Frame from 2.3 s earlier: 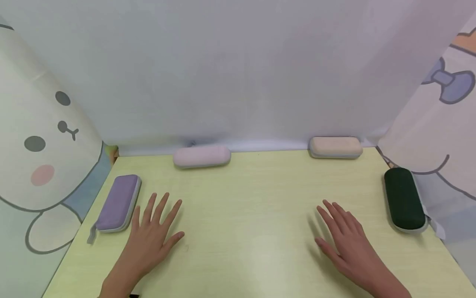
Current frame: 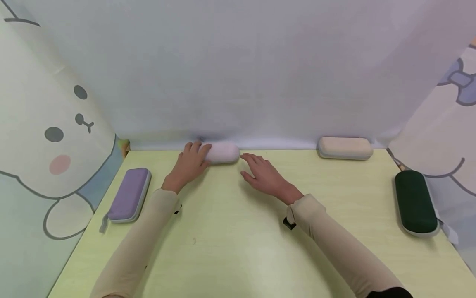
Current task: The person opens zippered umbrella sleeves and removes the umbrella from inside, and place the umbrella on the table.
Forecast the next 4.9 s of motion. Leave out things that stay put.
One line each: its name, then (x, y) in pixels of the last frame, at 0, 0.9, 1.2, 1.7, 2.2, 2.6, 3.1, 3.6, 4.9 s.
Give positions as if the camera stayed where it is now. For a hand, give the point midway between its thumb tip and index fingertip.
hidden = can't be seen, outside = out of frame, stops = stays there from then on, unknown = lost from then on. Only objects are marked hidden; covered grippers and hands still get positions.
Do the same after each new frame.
pale pink zippered umbrella case: (213, 152) (236, 170) (242, 175) (251, 184) (258, 193) (259, 195) (259, 197) stops
left hand: (209, 155) (229, 170) (232, 176) (242, 186) (252, 194) (248, 194) (242, 190) (239, 186) (233, 190)
right hand: (241, 165) (249, 172) (256, 178) (266, 188) (269, 195) (270, 199) (270, 202) stops

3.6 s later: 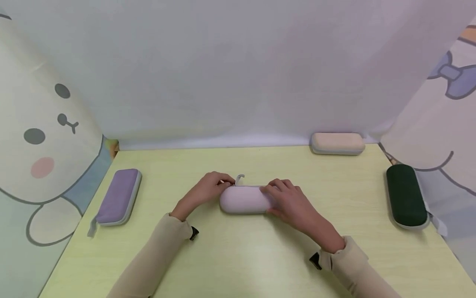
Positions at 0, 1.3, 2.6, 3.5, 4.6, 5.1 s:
left hand: (232, 185) (225, 189) (217, 195) (214, 202) (215, 210) (217, 212)

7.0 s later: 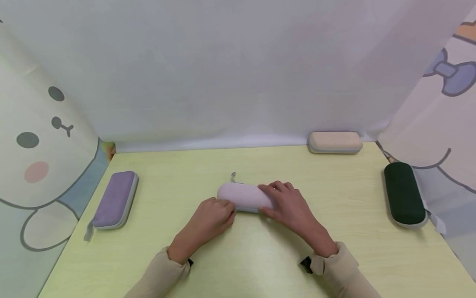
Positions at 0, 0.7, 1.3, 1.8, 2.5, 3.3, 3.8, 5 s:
left hand: (230, 217) (236, 216) (241, 211) (241, 200) (239, 199) (239, 207) (242, 217) (247, 231)

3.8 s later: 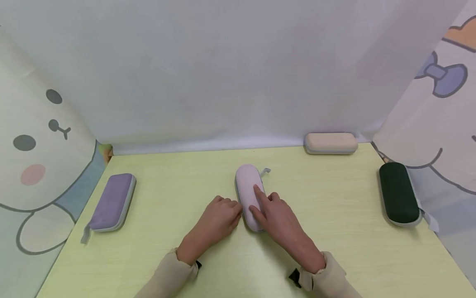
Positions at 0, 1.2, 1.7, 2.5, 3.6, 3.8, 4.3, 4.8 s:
pale pink zippered umbrella case: (252, 197) (252, 197) (252, 197) (255, 197) (256, 190) (259, 192) (266, 198) (267, 203)
left hand: (239, 217) (244, 232) (248, 237) (239, 230) (234, 216) (231, 212) (230, 204) (230, 196)
right hand: (254, 199) (254, 198) (254, 198) (258, 201) (255, 207) (254, 210) (254, 211) (259, 206)

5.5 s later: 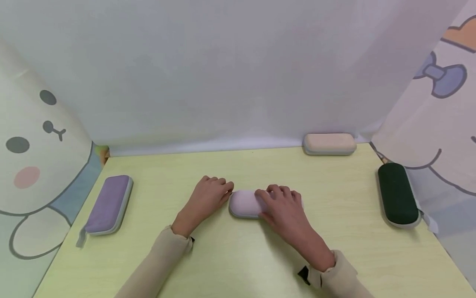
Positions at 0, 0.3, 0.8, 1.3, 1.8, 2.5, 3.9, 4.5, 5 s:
left hand: (228, 195) (227, 196) (227, 199) (225, 201) (224, 205) (223, 209) (244, 226) (240, 216) (238, 204)

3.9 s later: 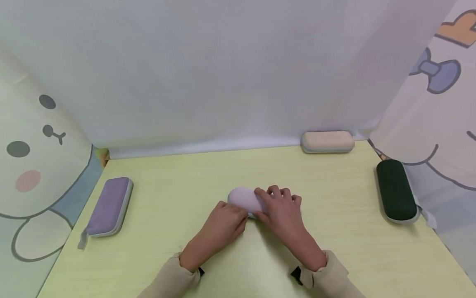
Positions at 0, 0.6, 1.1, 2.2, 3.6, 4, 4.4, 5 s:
pale pink zippered umbrella case: (263, 205) (260, 206) (258, 204) (257, 204) (257, 203) (252, 202) (247, 203) (247, 204)
left hand: (243, 225) (239, 215) (237, 203) (241, 215) (244, 200) (239, 191) (239, 191) (234, 193)
right hand: (255, 205) (259, 205) (259, 202) (258, 202) (264, 198) (258, 200) (254, 200) (260, 202)

